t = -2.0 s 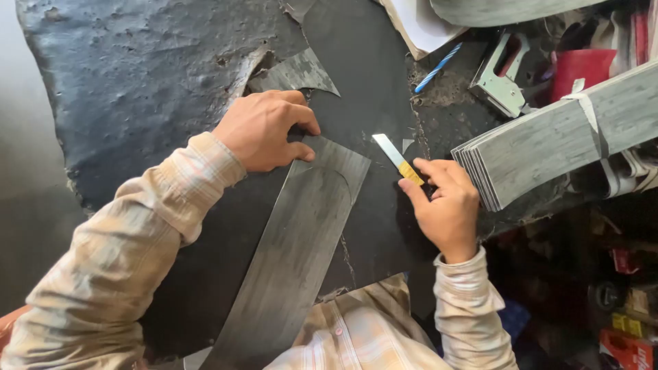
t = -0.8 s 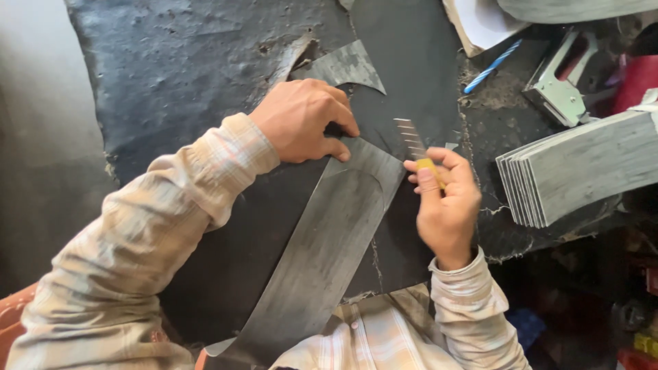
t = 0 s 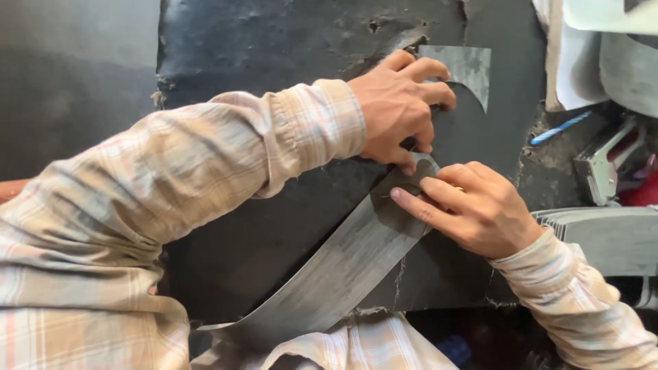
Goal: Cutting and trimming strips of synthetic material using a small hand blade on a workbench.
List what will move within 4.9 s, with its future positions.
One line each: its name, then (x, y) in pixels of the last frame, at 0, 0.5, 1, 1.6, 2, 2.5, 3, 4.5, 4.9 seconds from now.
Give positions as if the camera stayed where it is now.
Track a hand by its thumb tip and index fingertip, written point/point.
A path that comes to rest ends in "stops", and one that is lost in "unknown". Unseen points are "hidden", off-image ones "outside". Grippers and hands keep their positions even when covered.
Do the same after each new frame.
long grey synthetic strip: (335, 269) (337, 267) (340, 262) (349, 262) (353, 254) (355, 255) (356, 252) stops
small blade with yellow handle: (389, 196) (385, 188) (401, 185) (424, 189) (436, 188) (445, 196) (511, 209) (543, 213) (543, 213)
smooth grey template with arch cutout: (423, 168) (419, 166) (424, 170) (432, 175) (439, 175) (442, 179) (441, 172) (441, 168) (438, 168)
left hand: (404, 173)/(416, 153) (402, 174)/(410, 156) (403, 177)/(414, 157) (405, 177)/(422, 157) (410, 174)/(428, 149) (409, 171)/(428, 146) (408, 168)/(417, 140) (374, 196)/(438, 137) (380, 186)/(436, 141)
right hand: (432, 205)/(394, 190) (431, 192)/(390, 180) (449, 196)/(404, 178) (470, 212)/(428, 183) (475, 224)/(444, 186) (480, 235)/(458, 197) (507, 213)/(522, 209) (454, 173)/(465, 168) (450, 175)/(463, 174)

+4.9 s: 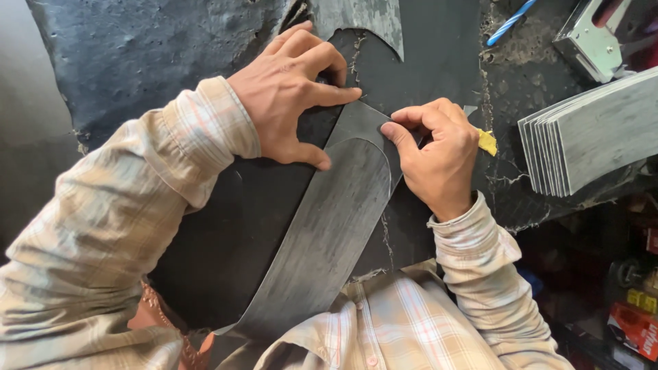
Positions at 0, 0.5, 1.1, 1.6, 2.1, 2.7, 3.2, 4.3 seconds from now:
small blade with yellow handle: (481, 139) (481, 139) (481, 139) (481, 139) (481, 139) (481, 139) (481, 139) (426, 147)
smooth grey template with arch cutout: (368, 123) (364, 125) (366, 129) (373, 127) (373, 129) (373, 129) (368, 137) (380, 144)
left hand: (318, 166)/(352, 96) (327, 150)/(352, 100) (324, 148)/(350, 101) (322, 146)/(357, 108) (324, 148)/(356, 105) (324, 147)/(349, 100) (324, 146)/(388, 119) (313, 140)/(383, 134)
right hand: (385, 125)/(397, 118) (385, 124)/(393, 119) (391, 172)/(394, 133) (392, 173)/(397, 141) (396, 181)/(397, 143) (393, 179)/(397, 144) (393, 178)/(398, 144) (426, 162)/(441, 130)

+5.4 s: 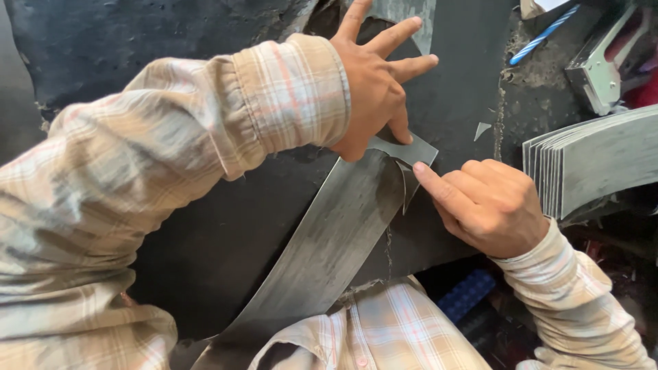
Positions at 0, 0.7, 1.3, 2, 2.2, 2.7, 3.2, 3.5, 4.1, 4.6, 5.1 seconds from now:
long grey synthetic strip: (323, 249) (332, 247) (336, 239) (351, 235) (356, 233) (362, 232) (361, 230) (361, 230) (361, 229) (354, 229) (345, 229)
small blade with yellow handle: (410, 168) (412, 167) (430, 168) (467, 174) (474, 178) (487, 189) (490, 198) (488, 204) (475, 223) (513, 226) (483, 209)
smooth grey template with arch cutout: (403, 149) (409, 152) (416, 146) (425, 140) (428, 139) (433, 139) (432, 139) (431, 138) (431, 137) (466, 96) (456, 116)
left hand: (335, 134)/(407, 140) (333, 137)/(410, 142) (348, 136)/(418, 138) (361, 136)/(423, 130) (364, 133)/(428, 129) (366, 135)/(431, 129) (367, 133)/(428, 127) (365, 133)/(430, 126) (367, 133)/(426, 125) (397, 121)/(434, 95) (333, 188)/(427, 91)
right hand: (442, 185)/(416, 165) (453, 190)/(421, 169) (451, 202)/(430, 173) (457, 209)/(449, 178) (456, 212)/(450, 182) (451, 220)/(450, 191) (447, 225)/(451, 199) (443, 232)/(447, 203) (435, 248)/(439, 220) (472, 218)/(495, 196) (455, 200)/(474, 181)

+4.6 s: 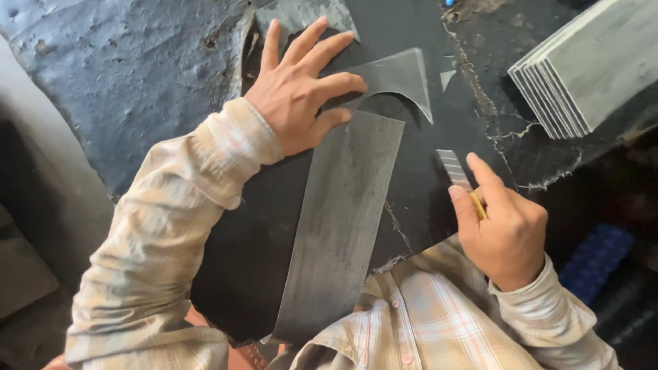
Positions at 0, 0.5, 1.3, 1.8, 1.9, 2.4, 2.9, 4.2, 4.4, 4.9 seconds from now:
long grey synthetic strip: (337, 232) (329, 234) (328, 240) (340, 271) (339, 267) (344, 272) (332, 240) (336, 232) (337, 230) (345, 236)
small blade with yellow handle: (463, 185) (439, 176) (428, 174) (463, 184) (453, 172) stops
smooth grey template with arch cutout: (389, 75) (390, 98) stops
left hand: (343, 122)/(366, 86) (310, 201)/(356, 86) (349, 224)/(304, 190) (365, 239)/(293, 193) (355, 228)/(308, 203) (360, 218)/(368, 195) (347, 198)/(359, 174) (349, 181)/(358, 173) (347, 179)/(353, 164) (361, 190)/(365, 171)
right hand: (456, 186)/(471, 156) (438, 173)/(449, 148) (425, 166)/(433, 146) (445, 165)/(455, 143) (420, 200)/(434, 164) (381, 220)/(423, 145) (358, 200)/(389, 119) (364, 175)/(387, 135) (383, 186)/(415, 154) (373, 191)/(398, 161)

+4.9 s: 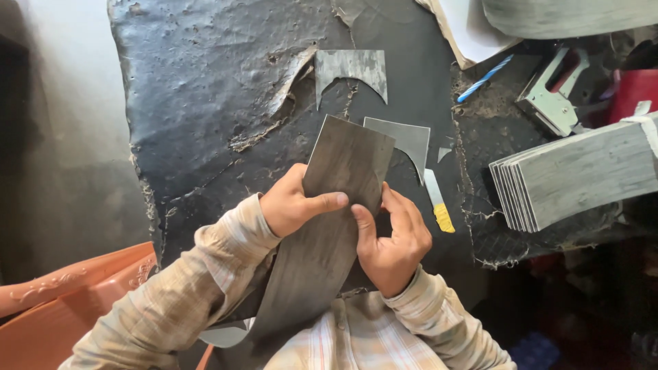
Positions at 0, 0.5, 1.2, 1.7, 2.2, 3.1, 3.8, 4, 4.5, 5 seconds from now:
long grey synthetic strip: (319, 238) (319, 241) (315, 247) (312, 254) (313, 256) (314, 267) (303, 276) (306, 279) (310, 288) (308, 287)
left hand: (345, 202)/(352, 188) (345, 201)/(350, 188) (346, 203)/(353, 193) (347, 214)/(356, 206) (350, 215)/(358, 207) (356, 227)/(362, 220) (352, 240)/(363, 228) (353, 243)/(363, 230) (360, 253)/(355, 241) (362, 248)/(358, 240)
right hand: (356, 204)/(385, 185) (366, 197)/(377, 178) (376, 192)/(413, 178) (350, 198)/(375, 156) (354, 195)/(360, 170) (359, 222)/(364, 145) (362, 234)/(361, 225) (363, 232)/(355, 205) (364, 240)/(352, 195) (372, 231)/(375, 217)

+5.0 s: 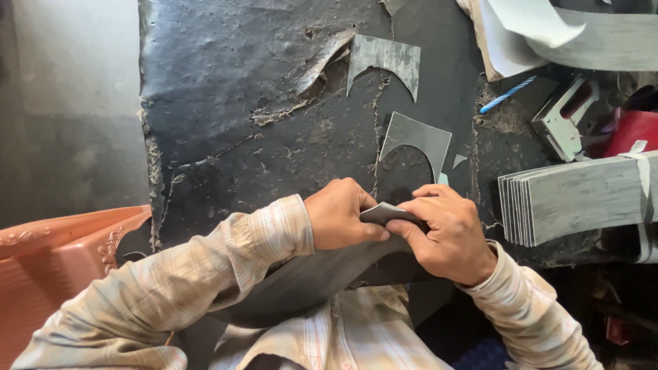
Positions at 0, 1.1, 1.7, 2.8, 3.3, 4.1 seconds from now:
long grey synthetic strip: (319, 271) (333, 297) (332, 302) (326, 297) (316, 300) (308, 258)
left hand: (380, 239)/(374, 231) (384, 262)/(375, 258) (384, 278)/(364, 270) (380, 262)/(363, 255) (370, 240)/(362, 239) (362, 163)/(347, 166)
right hand: (393, 224)/(398, 211) (394, 260)/(393, 244) (388, 265)/(382, 225) (382, 247)/(395, 240) (391, 231)/(389, 228) (392, 173)/(394, 167)

